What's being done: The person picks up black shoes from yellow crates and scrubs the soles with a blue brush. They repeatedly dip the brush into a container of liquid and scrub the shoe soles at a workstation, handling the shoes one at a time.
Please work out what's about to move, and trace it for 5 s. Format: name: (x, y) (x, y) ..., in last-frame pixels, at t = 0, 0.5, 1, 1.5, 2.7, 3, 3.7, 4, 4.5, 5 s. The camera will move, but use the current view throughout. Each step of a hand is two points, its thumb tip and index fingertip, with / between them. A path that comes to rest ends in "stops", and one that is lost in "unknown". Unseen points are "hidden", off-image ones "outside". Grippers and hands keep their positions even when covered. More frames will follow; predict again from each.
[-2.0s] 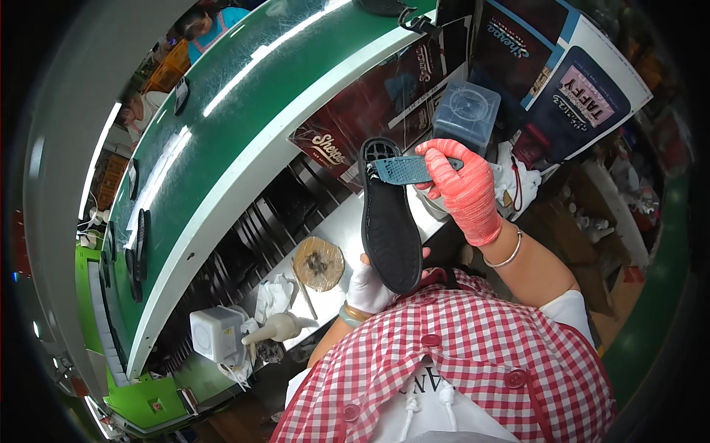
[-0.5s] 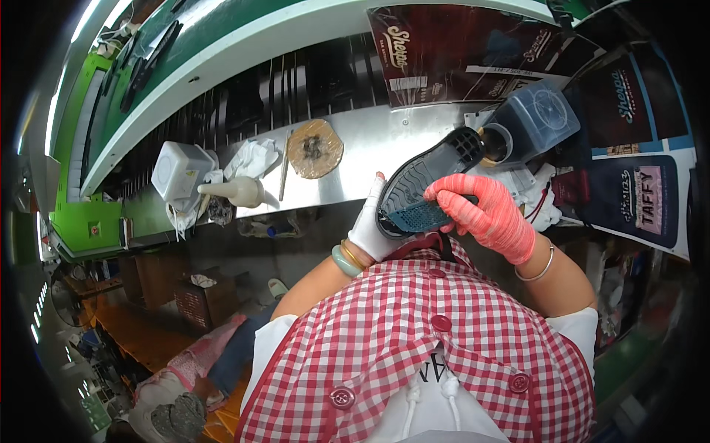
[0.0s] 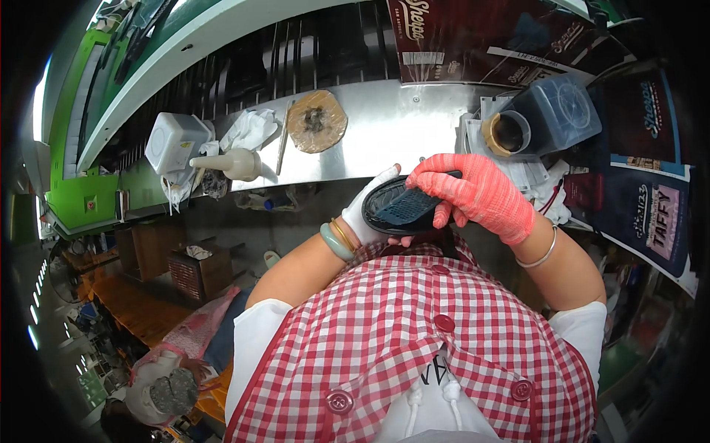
blue brush: (408, 204) (429, 206) (451, 211) (475, 217) (564, 147) (556, 147) (484, 103) (455, 95) (516, 147) (522, 165)
black shoe sole: (408, 206) (420, 211) (416, 216) (412, 217) (383, 113) (319, 164) (296, 149) (282, 135) outside outside
left hand: (393, 165)/(430, 188) (400, 166)/(427, 197) (400, 167)/(419, 208) (391, 162)/(415, 197) (378, 191)/(407, 124) (411, 210)/(358, 115) (238, 177)/(192, 124) (213, 148)/(175, 91) outside outside
right hand: (424, 179)/(415, 184) (446, 181)/(432, 189) (465, 191)/(453, 198) (492, 197)/(479, 202) (613, 163)/(597, 142) (603, 157)/(583, 143) (540, 115)/(520, 102) (510, 105)/(492, 93) (552, 164)/(541, 153) (552, 179)/(543, 170)

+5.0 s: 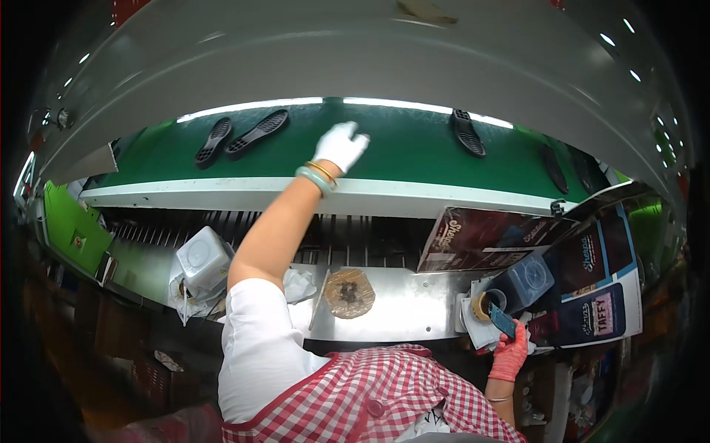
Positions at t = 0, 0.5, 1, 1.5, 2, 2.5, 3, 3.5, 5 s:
blue brush: (503, 321) (479, 309) (465, 298) (493, 282) (487, 295) (501, 316) (506, 312) (497, 309) (476, 329)
black shoe sole: (257, 131) (243, 128) (212, 135) (355, 286) (407, 319) (411, 312) (426, 320) (424, 322) (453, 316)
black shoe sole: (213, 142) (213, 142) (219, 143) (370, 288) hidden hidden hidden hidden (435, 317)
left hand: (365, 138)/(353, 127) (245, 141)/(231, 127) (222, 151)/(210, 142) (336, 312)/(339, 278) (404, 343)/(400, 317) (399, 325)/(397, 318) (409, 330)/(415, 319) (410, 334)/(419, 335) (416, 311)/(445, 311)
right hand: (523, 325)/(516, 321) (501, 311)/(495, 308) (488, 296)/(481, 293) (507, 289)/(504, 279) (506, 297)/(501, 290) (512, 323)/(512, 312) (516, 309)/(513, 308) (508, 304)/(505, 304) (495, 320)/(485, 319)

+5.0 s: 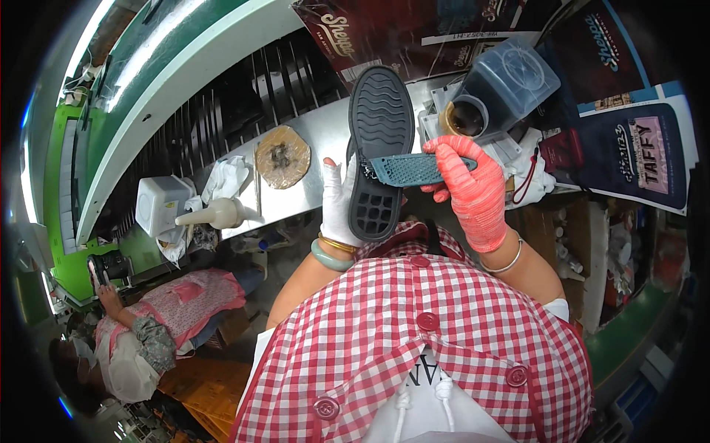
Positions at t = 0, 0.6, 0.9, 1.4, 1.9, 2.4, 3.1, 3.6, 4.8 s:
blue brush: (413, 169) (414, 193) (418, 203) (426, 213) (422, 222) (413, 226) (500, 133) (476, 124) (413, 154)
black shoe sole: (380, 152) (384, 139) (398, 142) (423, 166) (424, 210) (431, 224) (354, 138) (372, 177) (383, 139)
left hand: (319, 159)/(378, 145) (329, 146)/(385, 133) (340, 142)/(395, 133) (363, 143)/(432, 147) (390, 149)/(442, 180) (404, 153)/(449, 181) (333, 163)/(350, 142) (339, 182)/(371, 182) (345, 182)/(393, 151)
right hand: (443, 148)/(428, 148) (440, 174)/(427, 173) (446, 183)/(433, 181) (451, 185)/(435, 190) (428, 194)/(420, 196) (417, 203)/(412, 204) (526, 126)/(513, 123) (486, 120)/(483, 117) (448, 146)/(430, 136)

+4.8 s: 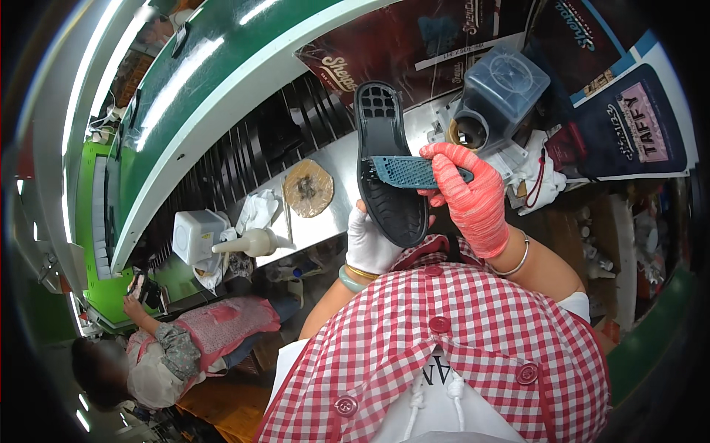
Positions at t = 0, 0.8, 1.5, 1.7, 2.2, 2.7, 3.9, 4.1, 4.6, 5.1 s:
blue brush: (410, 172) (419, 137) (418, 214) (416, 223) (400, 228) (390, 232) (452, 229) (462, 216) (421, 218) (479, 148)
black shoe sole: (387, 163) (389, 172) (395, 169) (404, 173) (413, 214) (418, 229) (409, 233) (410, 227) (407, 216) (375, 178)
left hand: (357, 202)/(399, 172) (364, 217)/(409, 188) (354, 194)/(398, 180) (356, 195)/(398, 184) (370, 193)/(412, 197) (394, 209)/(416, 212) (383, 192)/(411, 220) (376, 192)/(407, 220) (368, 184)/(411, 202) (327, 206)/(370, 176)
right hand: (438, 160)/(423, 154) (446, 122)/(432, 120) (440, 194)/(426, 198) (434, 202)/(422, 205) (408, 201)/(402, 209) (389, 210)/(389, 212) (458, 209)/(452, 212) (474, 195)/(469, 198) (448, 234)/(441, 215) (520, 137)/(508, 128)

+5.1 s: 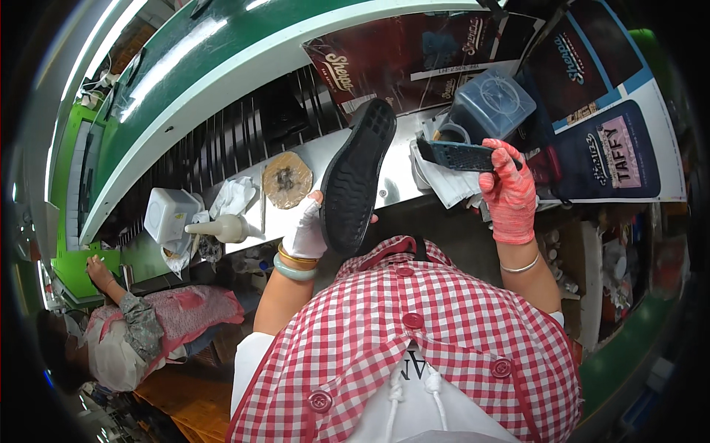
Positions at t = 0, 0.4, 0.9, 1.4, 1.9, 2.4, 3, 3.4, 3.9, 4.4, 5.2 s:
blue brush: (464, 156) (470, 156) (454, 153) (462, 168) (467, 181) (464, 149) (461, 144) (461, 146) (439, 159) (393, 167) (384, 190)
black shoe sole: (356, 177) (272, 184) (289, 216) (282, 102) outside outside hidden hidden hidden hidden hidden
black shoe sole: (359, 185) (359, 185) (359, 185) (359, 185) (359, 185) (361, 196) (352, 179) (362, 182) (357, 178) (364, 169) (361, 152)
left hand: (313, 192)/(355, 171) (350, 201)/(282, 146) (285, 213)/(256, 203) (240, 120)/(285, 86) (347, 149)/(342, 140) (359, 212)/(353, 205) (328, 192)/(357, 191) (335, 193)/(361, 192) (321, 189)/(358, 186) (318, 180)/(368, 175) (321, 165)/(365, 154)
right hand: (504, 150)/(493, 141) (505, 148)/(494, 145) (487, 145)/(477, 143) (491, 164)/(483, 163) (496, 177)/(489, 175) (476, 145)/(476, 145) (476, 137)/(474, 137) (473, 140)/(472, 140) (469, 145)/(457, 147) (421, 149)/(408, 150) (403, 173)/(394, 176)

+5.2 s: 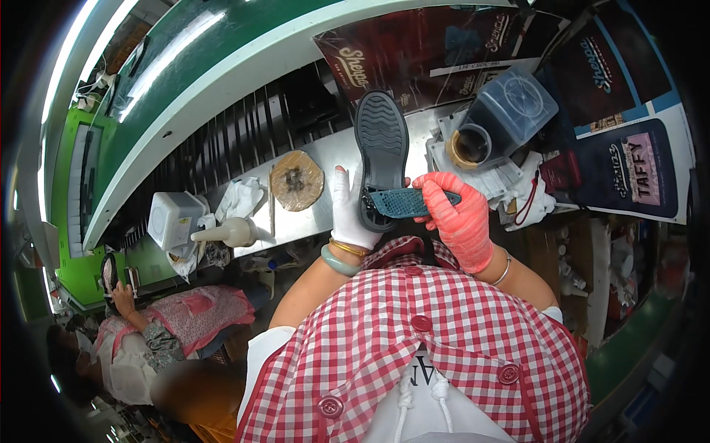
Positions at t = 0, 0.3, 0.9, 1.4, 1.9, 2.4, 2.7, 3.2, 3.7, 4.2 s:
blue brush: (406, 202) (405, 212) (407, 221) (396, 219) (426, 222) (484, 151) (477, 151) (432, 178) (410, 184) (424, 149)
black shoe sole: (382, 161) (389, 164) (417, 197) (411, 223) (410, 224) (372, 189) (375, 194) (377, 170) (386, 162) (394, 167)
left hand: (335, 170)/(382, 157) (337, 168)/(390, 158) (371, 163)/(424, 185) (383, 160)/(427, 191) (385, 162)/(423, 203) (323, 195)/(356, 189) (344, 212)/(373, 208) (341, 195)/(380, 188) (354, 204)/(387, 182) (360, 220)/(396, 195)
right hand: (426, 185)/(416, 186) (426, 195)/(415, 195) (417, 201)/(409, 202) (395, 199)/(393, 201) (443, 198)/(437, 201) (499, 148)/(495, 146) (487, 146)/(484, 144) (464, 159)/(447, 158) (438, 170)/(423, 165) (453, 139)/(439, 134)

